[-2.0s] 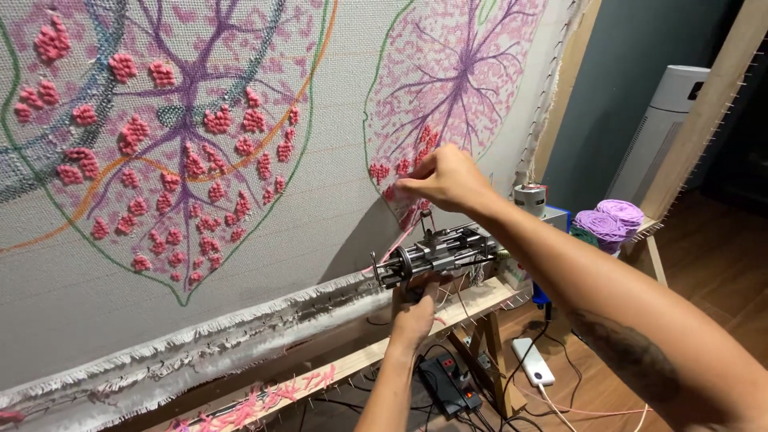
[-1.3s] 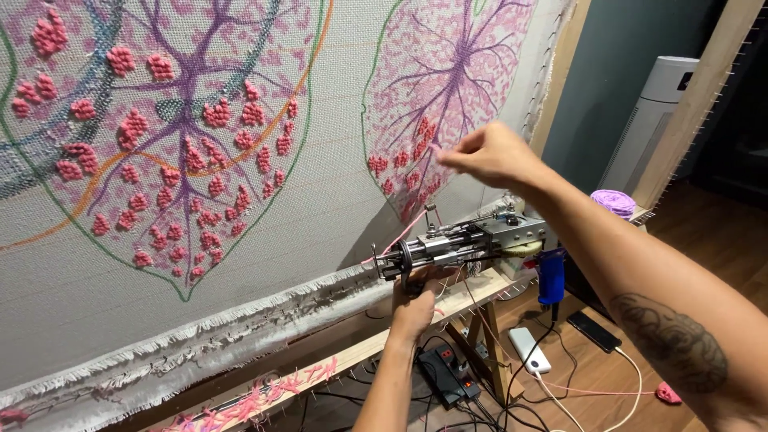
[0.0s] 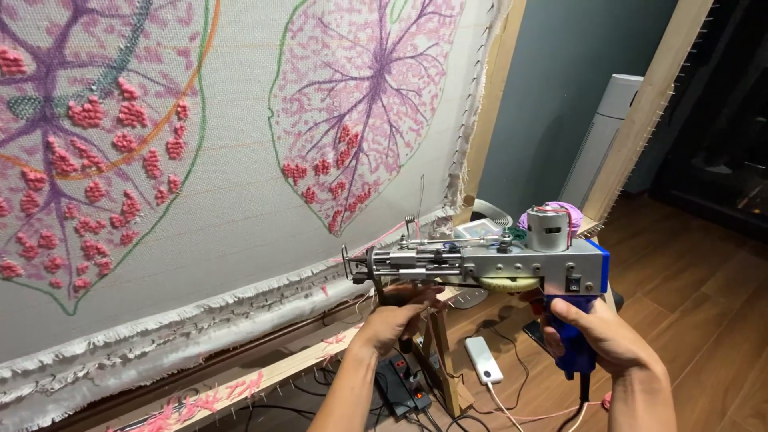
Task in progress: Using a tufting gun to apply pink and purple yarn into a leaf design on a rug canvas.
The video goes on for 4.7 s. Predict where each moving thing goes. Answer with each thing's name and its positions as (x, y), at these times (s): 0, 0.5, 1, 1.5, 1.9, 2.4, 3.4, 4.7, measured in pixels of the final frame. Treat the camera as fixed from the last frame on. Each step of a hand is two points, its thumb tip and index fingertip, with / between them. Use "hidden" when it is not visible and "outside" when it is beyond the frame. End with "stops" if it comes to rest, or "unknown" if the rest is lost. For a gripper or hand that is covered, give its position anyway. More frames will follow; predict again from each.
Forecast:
silver and blue tufting gun: (504, 264) (510, 249) (385, 194) (381, 202) (383, 199) (400, 204) (468, 251) (526, 233)
strand of pink yarn: (389, 233) (426, 324) (428, 323) (431, 274) (457, 295) (396, 380) (366, 341) (429, 262)
left hand: (427, 301)/(441, 300) (402, 279)/(421, 283) (298, 266)/(321, 257) (292, 266)/(317, 259) (289, 265)/(316, 259) (304, 272)/(321, 265) (370, 305)/(391, 291) (406, 256)/(406, 244)
right hand: (555, 302)/(551, 294) (487, 340)/(452, 309) (569, 371)/(582, 380) (543, 59)/(518, 66) (509, 51)/(500, 62) (500, 199)/(477, 220) (521, 279)/(501, 288) (555, 295)/(544, 286)

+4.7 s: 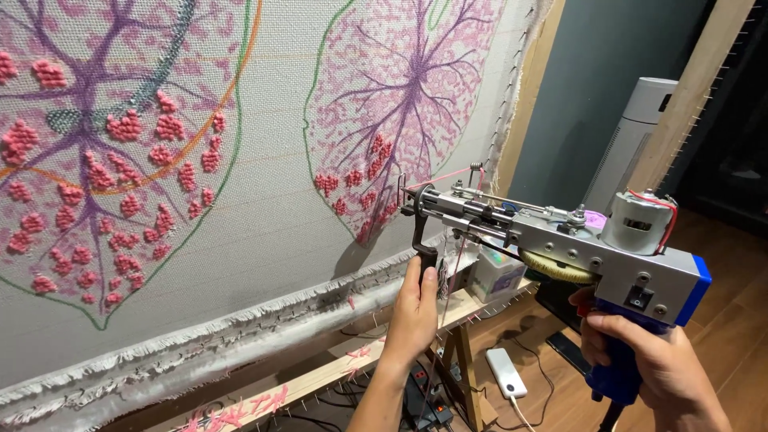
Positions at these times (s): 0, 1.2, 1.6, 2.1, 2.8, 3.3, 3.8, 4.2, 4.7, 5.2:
silver and blue tufting gun: (562, 248) (514, 230) (512, 221) (553, 236) (561, 247) (541, 240) (506, 223) (508, 219) (565, 229) (615, 231)
strand of pink yarn: (454, 276) (430, 280) (424, 274) (448, 281) (459, 292) (442, 288) (430, 276) (437, 277) (463, 285) (477, 284)
left hand: (430, 270)/(429, 256) (406, 251)/(411, 243) (402, 245)/(405, 234) (448, 254)/(461, 242) (470, 266)/(472, 263) (456, 254)/(455, 254) (438, 237)/(436, 233) (441, 234)/(436, 225) (469, 248)/(477, 249) (495, 248)/(497, 248)
right hand: (594, 317)/(579, 306) (538, 297)/(532, 283) (536, 292)/(529, 278) (589, 311)/(574, 294) (606, 324)/(593, 309) (574, 314)/(563, 303) (532, 293)/(525, 285) (541, 289)/(531, 279) (612, 303)/(601, 292) (663, 313)/(628, 290)

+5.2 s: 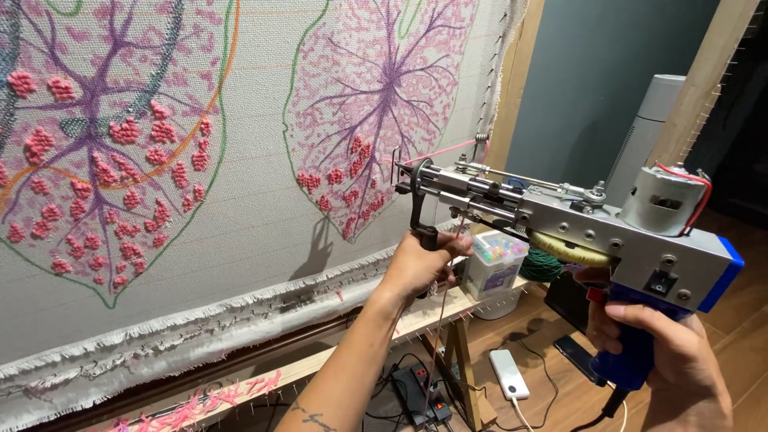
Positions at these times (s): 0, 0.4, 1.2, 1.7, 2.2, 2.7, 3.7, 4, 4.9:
silver and blue tufting gun: (574, 228) (579, 232) (584, 242) (588, 241) (566, 244) (536, 247) (474, 240) (477, 229) (479, 214)
strand of pink yarn: (449, 278) (472, 280) (475, 285) (481, 288) (471, 291) (448, 299) (415, 285) (416, 277) (426, 267)
left hand: (465, 245)/(469, 245) (468, 246)/(476, 238) (473, 248)/(480, 243) (481, 251)/(483, 249) (477, 261)/(479, 255) (457, 269)/(454, 271) (422, 239)/(419, 236) (419, 236)/(414, 230) (419, 227)/(414, 223)
right hand: (614, 307)/(587, 285) (620, 313)/(589, 282) (622, 321)/(599, 294) (631, 322)/(605, 295) (610, 319)/(594, 302) (578, 318)/(566, 292) (500, 302)/(514, 273) (492, 292)/(492, 287) (495, 278)/(486, 275)

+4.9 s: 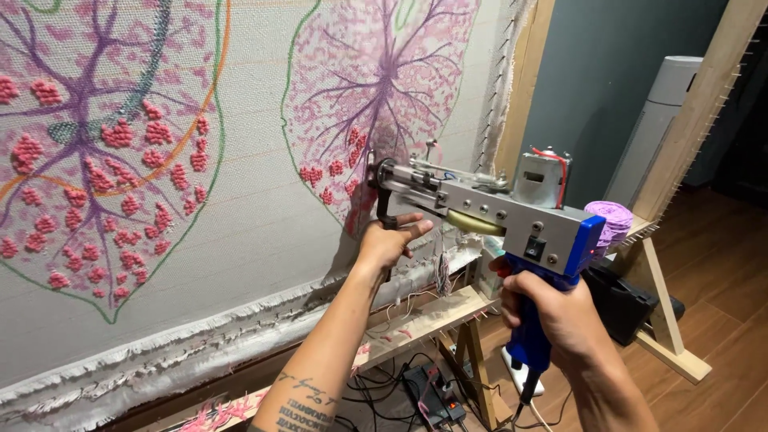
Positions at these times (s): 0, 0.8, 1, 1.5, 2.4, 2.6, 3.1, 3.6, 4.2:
silver and blue tufting gun: (490, 211) (560, 218) (574, 219) (530, 229) (489, 218) (489, 211) (538, 217) (570, 220) (533, 219)
strand of pink yarn: (434, 266) (459, 278) (462, 282) (450, 285) (433, 272) (431, 266) (441, 274) (461, 281) (444, 281)
left hand: (425, 226)/(420, 221) (468, 232)/(476, 233) (477, 239)/(478, 241) (462, 252)/(461, 255) (433, 228)/(434, 227) (434, 225)/(433, 225) (454, 229)/(463, 230) (480, 242)/(486, 245) (462, 243)/(467, 243)
right hand: (511, 279)/(501, 275) (605, 299)/(594, 285) (622, 303)/(604, 284) (577, 302)/(567, 293) (509, 285)/(498, 278) (510, 278)/(499, 274) (581, 297)/(568, 282) (617, 304)/(606, 293) (577, 297)/(558, 279)

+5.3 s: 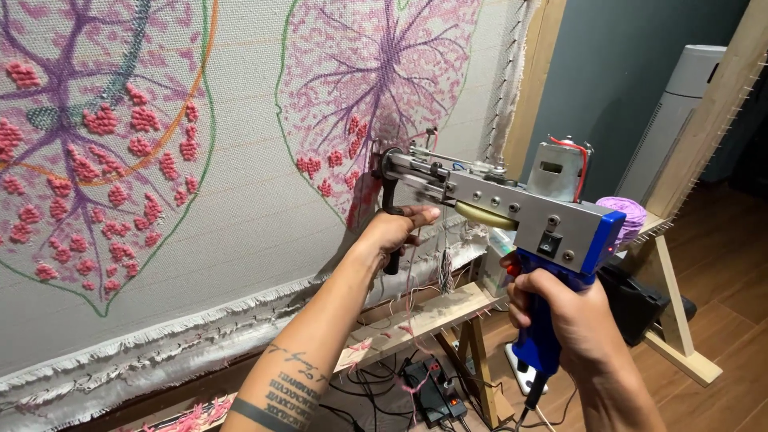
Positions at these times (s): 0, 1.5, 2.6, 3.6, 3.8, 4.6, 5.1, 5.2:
silver and blue tufting gun: (502, 203) (638, 205) (590, 228) (569, 223) (548, 224) (483, 231) (491, 221) (490, 220)
strand of pink yarn: (414, 266) (508, 254) (469, 278) (463, 287) (455, 284) (420, 268) (426, 272) (426, 271)
left hand: (438, 214)/(436, 216) (370, 182)/(370, 177) (481, 235)/(489, 225) (473, 248)/(480, 250) (468, 246)/(473, 247) (424, 224)/(420, 225) (421, 227)/(413, 231) (419, 227)/(414, 228)
right hand: (522, 275)/(510, 269) (686, 311)/(675, 327) (633, 309)/(603, 288) (621, 306)/(597, 283) (603, 303)/(594, 293) (515, 303)/(523, 283) (509, 293)/(499, 291) (508, 292)/(499, 290)

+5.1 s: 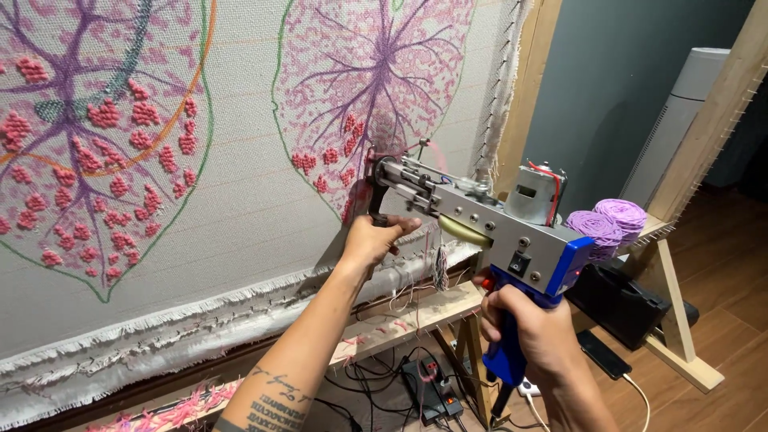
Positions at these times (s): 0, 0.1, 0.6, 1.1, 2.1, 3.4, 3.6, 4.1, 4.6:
silver and blue tufting gun: (482, 221) (482, 220) (515, 216) (577, 219) (488, 222) (567, 218) (569, 220) (530, 225) (527, 224)
strand of pink yarn: (419, 270) (419, 269) (436, 268) (465, 282) (431, 271) (463, 275) (468, 279) (448, 279) (446, 279)
left hand: (415, 226)/(408, 229) (414, 226)/(409, 227) (429, 229)/(437, 217) (473, 241)/(482, 243) (433, 221)/(437, 227) (471, 235)/(482, 235) (474, 245)/(483, 246) (449, 251)/(465, 243) (460, 234)/(460, 241)
right hand: (495, 291)/(486, 290) (494, 291)/(486, 289) (550, 299)/(549, 300) (628, 317)/(615, 303) (513, 297)/(511, 301) (616, 316)/(614, 303) (623, 317)/(615, 300) (578, 309)/(569, 303) (573, 308)/(563, 296)

